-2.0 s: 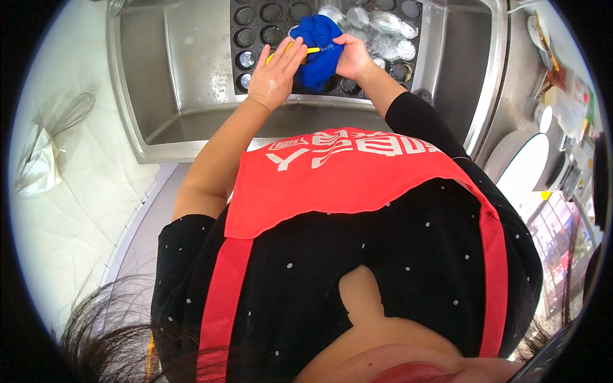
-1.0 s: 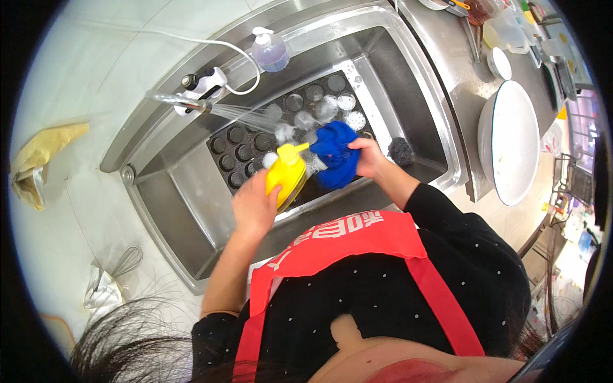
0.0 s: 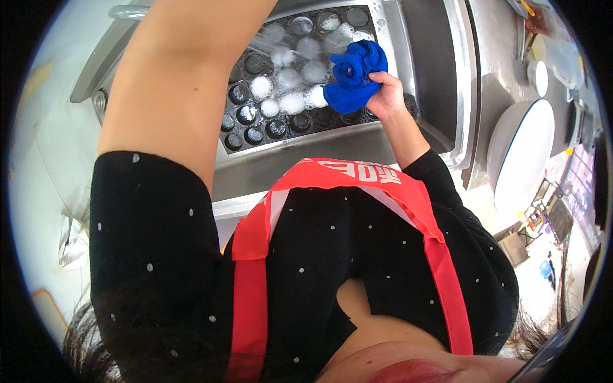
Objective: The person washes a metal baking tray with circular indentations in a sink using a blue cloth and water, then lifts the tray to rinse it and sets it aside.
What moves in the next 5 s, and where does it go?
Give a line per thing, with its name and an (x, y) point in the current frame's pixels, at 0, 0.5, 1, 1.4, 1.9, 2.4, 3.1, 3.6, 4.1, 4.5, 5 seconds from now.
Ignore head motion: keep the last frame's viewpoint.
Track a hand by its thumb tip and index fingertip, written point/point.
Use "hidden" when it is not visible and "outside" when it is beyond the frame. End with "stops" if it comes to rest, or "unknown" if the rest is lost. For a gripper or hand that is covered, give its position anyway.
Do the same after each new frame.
blue cloth: (355, 76) (327, 48) (253, 36) (259, 45) (263, 42) (260, 50) (228, 57) (223, 86) (239, 114) (231, 94) (231, 84)
curved chrome faucet spout: (127, 12) (127, 12) (127, 12) (127, 12) (127, 12) (127, 12) (127, 12) (127, 12) (143, 6) (168, 44) (168, 44)
left hand: outside outside (242, 43)/(241, 37) (256, 45)/(266, 39) (247, 52)/(248, 39) (238, 48)/(249, 38) (208, 57)/(222, 44) (215, 71)/(225, 62) (220, 114)/(228, 109) (220, 96)/(218, 88) (219, 77)/(232, 70)
right hand: (373, 73)/(357, 55) (347, 50)/(328, 27) (263, 39)/(255, 26) (251, 42)/(271, 41) (267, 16)/(274, 15) (252, 33)/(257, 31) (230, 74)/(226, 58) (204, 95)/(209, 87) (162, 27)/outside (214, 48)/(226, 28) (230, 96)/(234, 86)

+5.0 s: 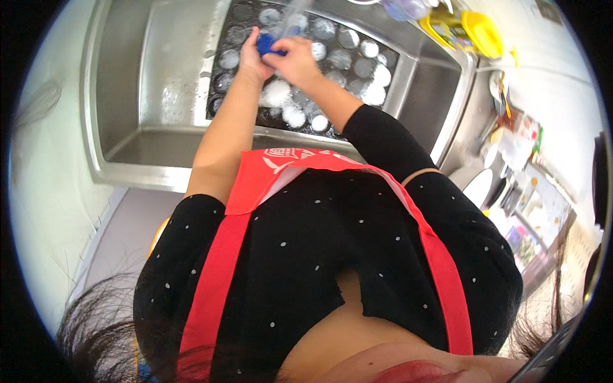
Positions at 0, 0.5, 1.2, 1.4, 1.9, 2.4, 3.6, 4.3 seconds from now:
blue cloth: (269, 46) (278, 48) (273, 47) (270, 57) (248, 107) (233, 57) (275, 34) (271, 41)
left hand: (259, 32)/(274, 34) (257, 39)/(265, 35) (252, 38)/(257, 41) (260, 36)/(270, 37) (224, 93)/(248, 84) (230, 52)/(242, 47) (269, 30)/(270, 31) (266, 36)/(266, 38)
right hand: (268, 56)/(277, 49) (295, 21)/(288, 22) (284, 24)/(280, 24) (269, 60)/(266, 53) (247, 105)/(244, 97) (225, 61)/(232, 59) (294, 32)/(296, 26) (295, 28)/(292, 26)

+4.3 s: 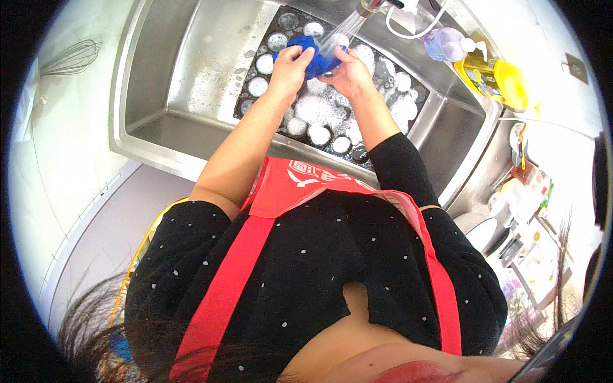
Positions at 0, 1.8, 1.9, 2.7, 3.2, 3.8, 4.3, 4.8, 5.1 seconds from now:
blue cloth: (311, 56) (408, 175) (409, 174) (330, 87) (312, 70) (306, 70) (326, 65) (295, 53) (309, 62)
left hand: (308, 50)/(307, 53) (421, 175)/(419, 172) (423, 175)/(420, 170) (330, 66)/(332, 72) (308, 73)/(306, 53) (308, 58)/(305, 54) (296, 47)/(308, 52) (302, 52)/(315, 56) (292, 57)/(294, 45)
right hand: (336, 48)/(334, 45) (390, 172)/(394, 166) (390, 173)/(395, 166) (332, 95)/(336, 85) (318, 67)/(324, 56) (326, 76)/(332, 62) (298, 79)/(308, 79) (307, 54)/(312, 58) (323, 58)/(325, 51)

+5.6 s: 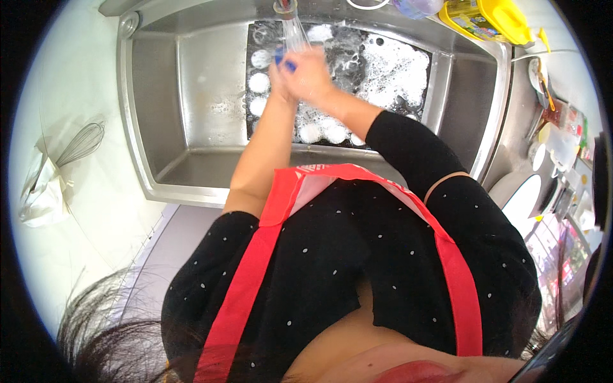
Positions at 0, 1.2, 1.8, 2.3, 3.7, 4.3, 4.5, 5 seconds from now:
blue cloth: (284, 61) (305, 61) (313, 65) (286, 65) (233, 142) (251, 139) (243, 145) (237, 153)
left hand: (290, 51)/(302, 45) (295, 51)/(309, 46) (296, 52)/(310, 54) (283, 54)/(281, 52) (237, 127)/(236, 118) (252, 127)/(250, 127) (245, 132)/(244, 132) (243, 140)/(242, 142)
right hand: (281, 68)/(284, 62) (294, 61)/(300, 59) (315, 43)/(319, 32) outside (418, 123)/(414, 130) (409, 127)/(412, 134) (409, 134)/(412, 139) (415, 155)/(417, 154)

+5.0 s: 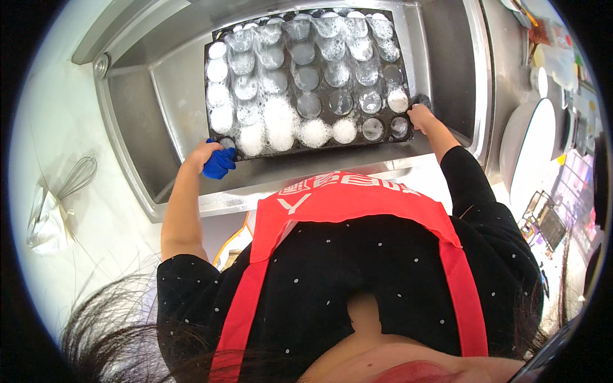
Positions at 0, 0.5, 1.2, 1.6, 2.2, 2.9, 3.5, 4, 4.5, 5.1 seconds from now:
blue cloth: (218, 161) (207, 175) (169, 205) (163, 193) (153, 158) (173, 193) (215, 163) (213, 168) (278, 99) outside
black baking tray with round cups: (306, 80) (307, 84) (307, 140) (314, 140) (338, 105) (314, 97) (321, 55) (310, 58) (324, 59) (324, 59)
left hand: (221, 147)/(222, 149) (215, 158)/(215, 158) (176, 186)/(176, 191) (167, 170)/(169, 175) (153, 128)/(168, 134) (169, 178)/(172, 160) (213, 147)/(208, 130) (208, 152)/(200, 142) (268, 74)/(228, 40) unknown
right hand: (409, 119)/(411, 117) (420, 125)/(422, 123) (457, 145)/(455, 142) (464, 125)/(459, 128) (470, 110)/(464, 115) (458, 118)/(454, 112) (440, 109)/(450, 99) (432, 91)/(427, 85) unknown

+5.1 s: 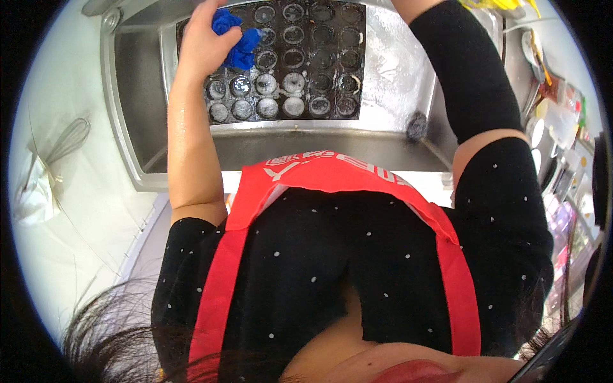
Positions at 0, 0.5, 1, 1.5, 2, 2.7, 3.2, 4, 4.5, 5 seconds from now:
blue cloth: (237, 40) (270, 36) (312, 20) (322, 32) (333, 41) (337, 21) (292, 36) (327, 26) (312, 54) (326, 94)
left hand: (232, 28)/outside (286, 4)/outside outside (310, 24)/(314, 20) (326, 18)/(329, 15) (316, 12)/(327, 18) (279, 42)/(269, 25) (309, 17)/(321, 19) (294, 38)/(320, 41) (322, 75)/(336, 84)
right hand: outside outside outside (333, 23)/(335, 21) (340, 18)/(341, 18) (351, 2)/(346, 5) (359, 77)/(366, 77) (336, 9)/(334, 9) (319, 64)/(318, 55) (322, 98)/(328, 99)

